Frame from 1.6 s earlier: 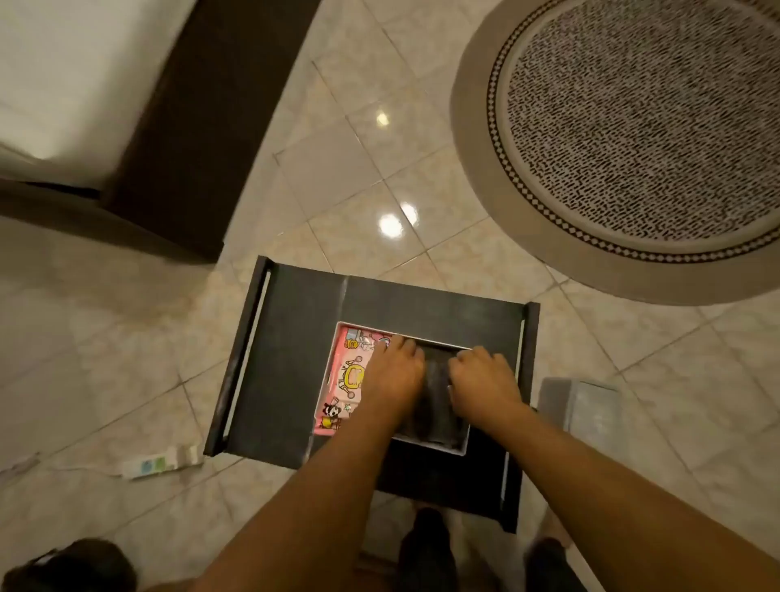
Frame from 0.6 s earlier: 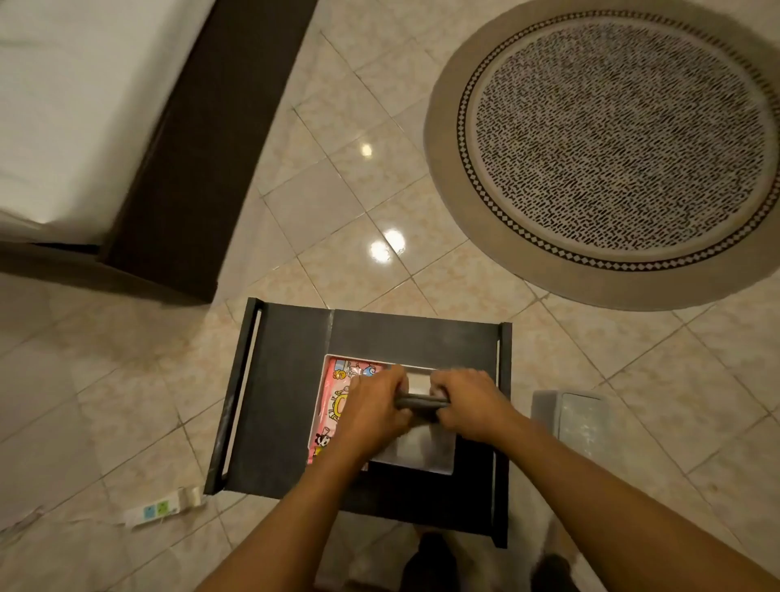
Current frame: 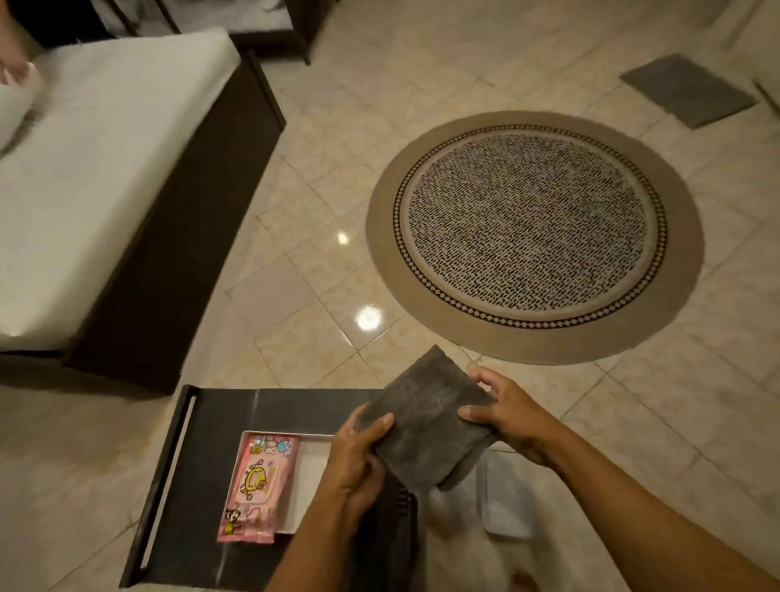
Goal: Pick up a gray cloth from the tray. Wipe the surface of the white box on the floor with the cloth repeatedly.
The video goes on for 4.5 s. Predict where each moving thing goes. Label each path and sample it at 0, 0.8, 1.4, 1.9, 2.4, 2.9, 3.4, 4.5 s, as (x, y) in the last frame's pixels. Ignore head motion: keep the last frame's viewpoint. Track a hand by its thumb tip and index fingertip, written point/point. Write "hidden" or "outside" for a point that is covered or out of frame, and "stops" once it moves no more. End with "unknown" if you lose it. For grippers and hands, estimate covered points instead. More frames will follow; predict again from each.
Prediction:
gray cloth: (427, 419) (489, 436) (496, 585) (492, 546) (486, 525) (479, 517) (477, 513) (471, 519)
white lidded box: (508, 494) (508, 494) (508, 494) (508, 494) (494, 482) (477, 501) stops
left hand: (399, 422)/(394, 406) (467, 430)/(464, 424) (474, 572)/(474, 554) (494, 522)/(501, 505) (488, 498)/(492, 484) (504, 522)/(498, 487) (504, 512)/(498, 479) (493, 509)/(485, 479)
right hand: (457, 410)/(458, 395) (506, 421)/(508, 421) outside/(529, 584) (544, 514)/(546, 484) (513, 507)/(512, 475) (509, 517)/(505, 478) stops

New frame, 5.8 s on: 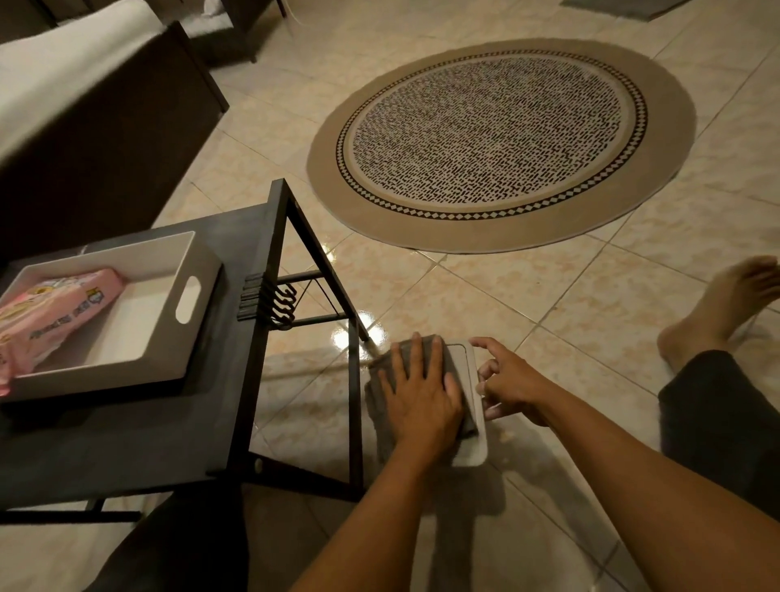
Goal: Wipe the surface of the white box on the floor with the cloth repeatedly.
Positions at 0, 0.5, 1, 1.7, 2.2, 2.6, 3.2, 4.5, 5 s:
gray cloth: (420, 397) (419, 422) (414, 421) (426, 420) (431, 446) (434, 438) (422, 422) (418, 421) (429, 411)
white lidded box: (448, 405) (445, 401) (445, 402) (445, 402) (443, 400) (443, 398) (441, 401) (445, 388) (448, 387)
left hand: (449, 371)/(430, 332) (460, 401)/(445, 369) (453, 409)/(430, 365) (461, 406)/(442, 367) (477, 434)/(457, 388) (486, 423)/(456, 377) (463, 402)/(443, 364) (455, 401)/(439, 363) (477, 399)/(462, 357)
right hand: (485, 390)/(468, 340) (484, 392)/(465, 343) (480, 390)/(464, 344) (483, 391)/(467, 343) (480, 389)/(464, 342) (480, 388)/(464, 341) (481, 401)/(470, 350) (488, 351)/(469, 327) (492, 373)/(475, 341)

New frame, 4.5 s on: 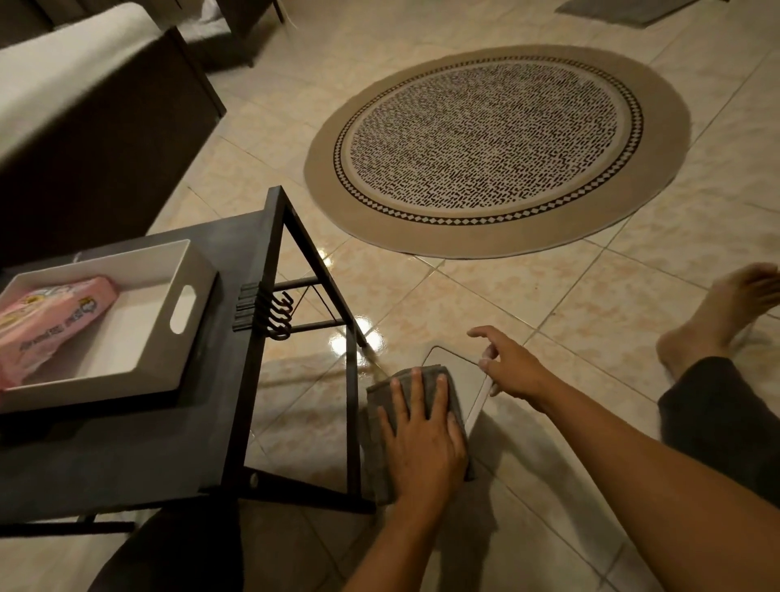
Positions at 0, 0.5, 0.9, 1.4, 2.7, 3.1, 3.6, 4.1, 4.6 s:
gray cloth: (417, 430) (428, 420) (440, 408) (406, 410) (413, 430) (429, 432) (436, 412) (435, 410) (433, 403)
white lidded box: (444, 397) (445, 396) (431, 400) (440, 397) (428, 399) stops
left hand: (454, 410)/(438, 371) (476, 407)/(460, 365) (488, 393)/(473, 353) (445, 385)/(425, 347) (457, 412)/(438, 372) (478, 416)/(460, 376) (479, 395)/(468, 356) (479, 393)/(464, 352) (473, 381)/(457, 345)
right hand: (486, 359)/(468, 334) (492, 381)/(474, 348) (492, 391)/(472, 353) stops

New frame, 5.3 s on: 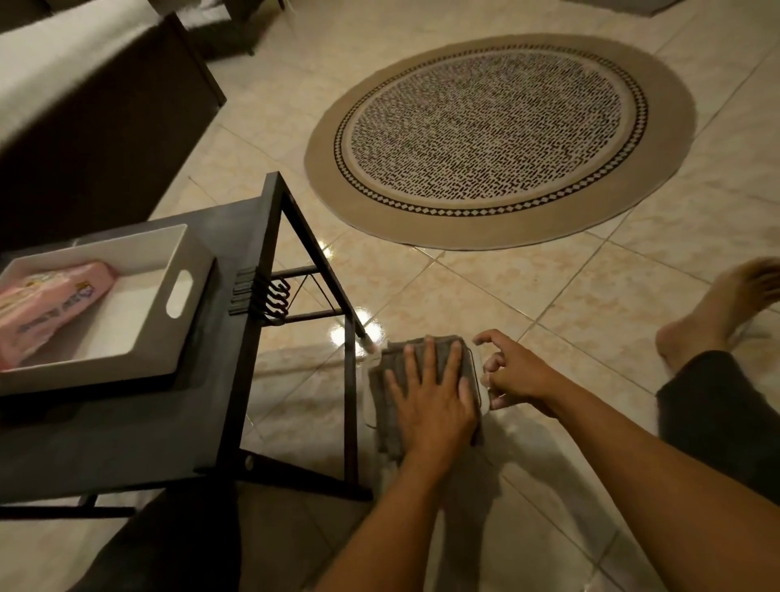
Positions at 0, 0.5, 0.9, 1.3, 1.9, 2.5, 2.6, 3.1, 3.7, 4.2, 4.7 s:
gray cloth: (427, 397) (412, 387) (418, 393) (426, 413) (397, 416) (425, 418) (411, 423) (433, 397) (417, 401) (413, 398) (425, 401)
white lidded box: (427, 385) (427, 385) (427, 385) (425, 385) (427, 383) (422, 384) (426, 383) (424, 387) (441, 373) (449, 374) (451, 395)
left hand: (465, 376)/(451, 337) (453, 368)/(437, 330) (461, 373)/(445, 336) (471, 390)/(453, 351) (439, 400)/(427, 356) (475, 411)/(460, 363) (461, 413)/(444, 367) (479, 385)/(476, 343) (457, 386)/(442, 343) (453, 386)/(441, 345) (465, 375)/(452, 336)
right hand: (489, 380)/(472, 345) (489, 380)/(472, 346) (487, 379)/(470, 345) (486, 378)/(470, 345) (488, 380)/(470, 345) (489, 380)/(470, 344) (486, 380)/(471, 343) (493, 384)/(470, 344) (492, 377)/(499, 335) (459, 337)/(438, 321) (481, 383)/(471, 330)

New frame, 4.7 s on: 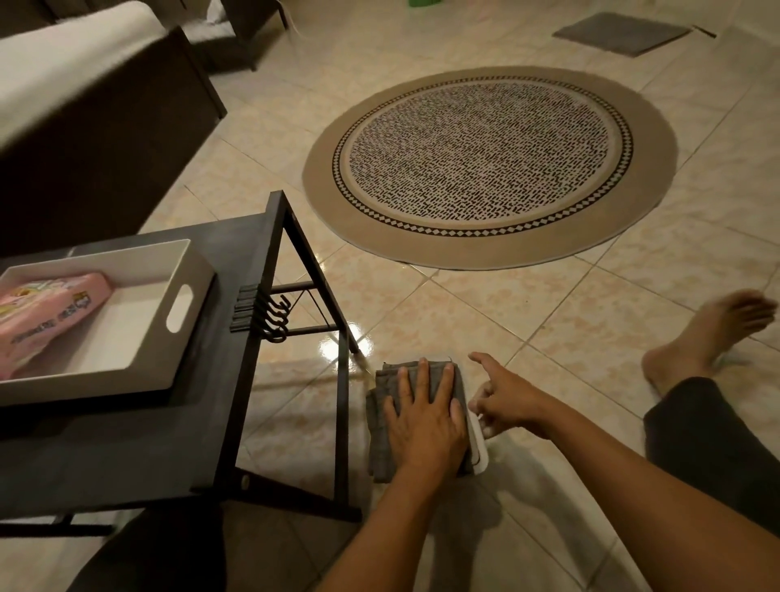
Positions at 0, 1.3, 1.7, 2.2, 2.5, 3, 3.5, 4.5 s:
gray cloth: (418, 420) (408, 445) (410, 427) (407, 414) (391, 405) (398, 463) (410, 420) (391, 404)
white lidded box: (444, 415) (435, 418) (420, 425) stops
left hand: (458, 396)/(446, 356) (441, 430)/(422, 382) (443, 409)/(428, 367) (442, 394)/(430, 354) (423, 385)/(411, 347) (438, 451)/(422, 400) (447, 402)/(435, 359) (423, 383)/(408, 346)
right hand: (474, 403)/(465, 350) (467, 397)/(453, 359) (450, 401)/(436, 363) (451, 401)/(437, 363) (448, 403)/(437, 363) (448, 405)/(438, 367) (456, 406)/(438, 365) (449, 406)/(436, 364)

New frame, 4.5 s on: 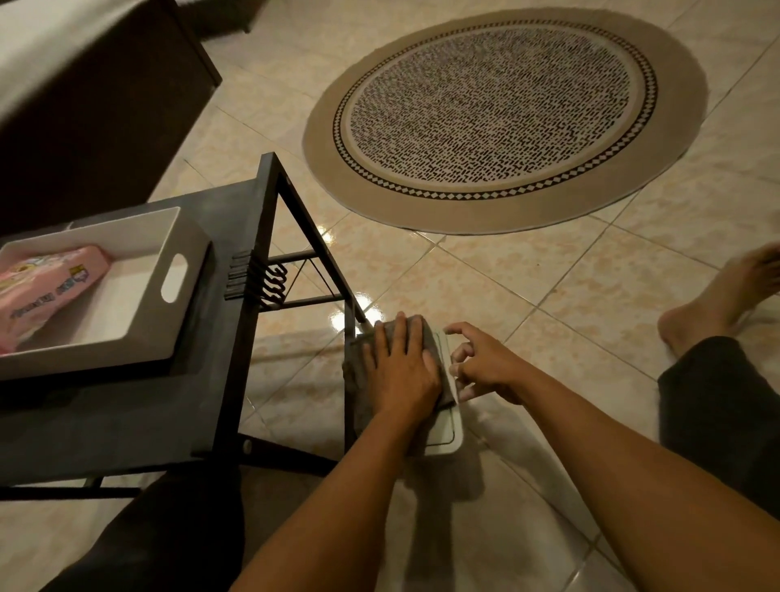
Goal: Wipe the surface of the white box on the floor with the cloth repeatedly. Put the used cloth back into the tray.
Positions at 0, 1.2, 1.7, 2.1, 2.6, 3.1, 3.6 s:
gray cloth: (397, 371) (410, 410) (430, 410) (391, 404) (273, 317) outside (93, 274)
white lidded box: (423, 393) (425, 377) (452, 377) stops
left hand: (428, 349)/(413, 312) (445, 392)/(423, 350) (446, 377)/(389, 377) (389, 369)/(376, 346) (186, 282)/(204, 236) outside (78, 263)/(69, 248)
right hand: (456, 371)/(442, 330) (463, 369)/(456, 327) (495, 368)/(478, 322) (438, 322)/(453, 293) (251, 232)/(221, 218) (50, 240)/(54, 203) (141, 261)/(128, 262)

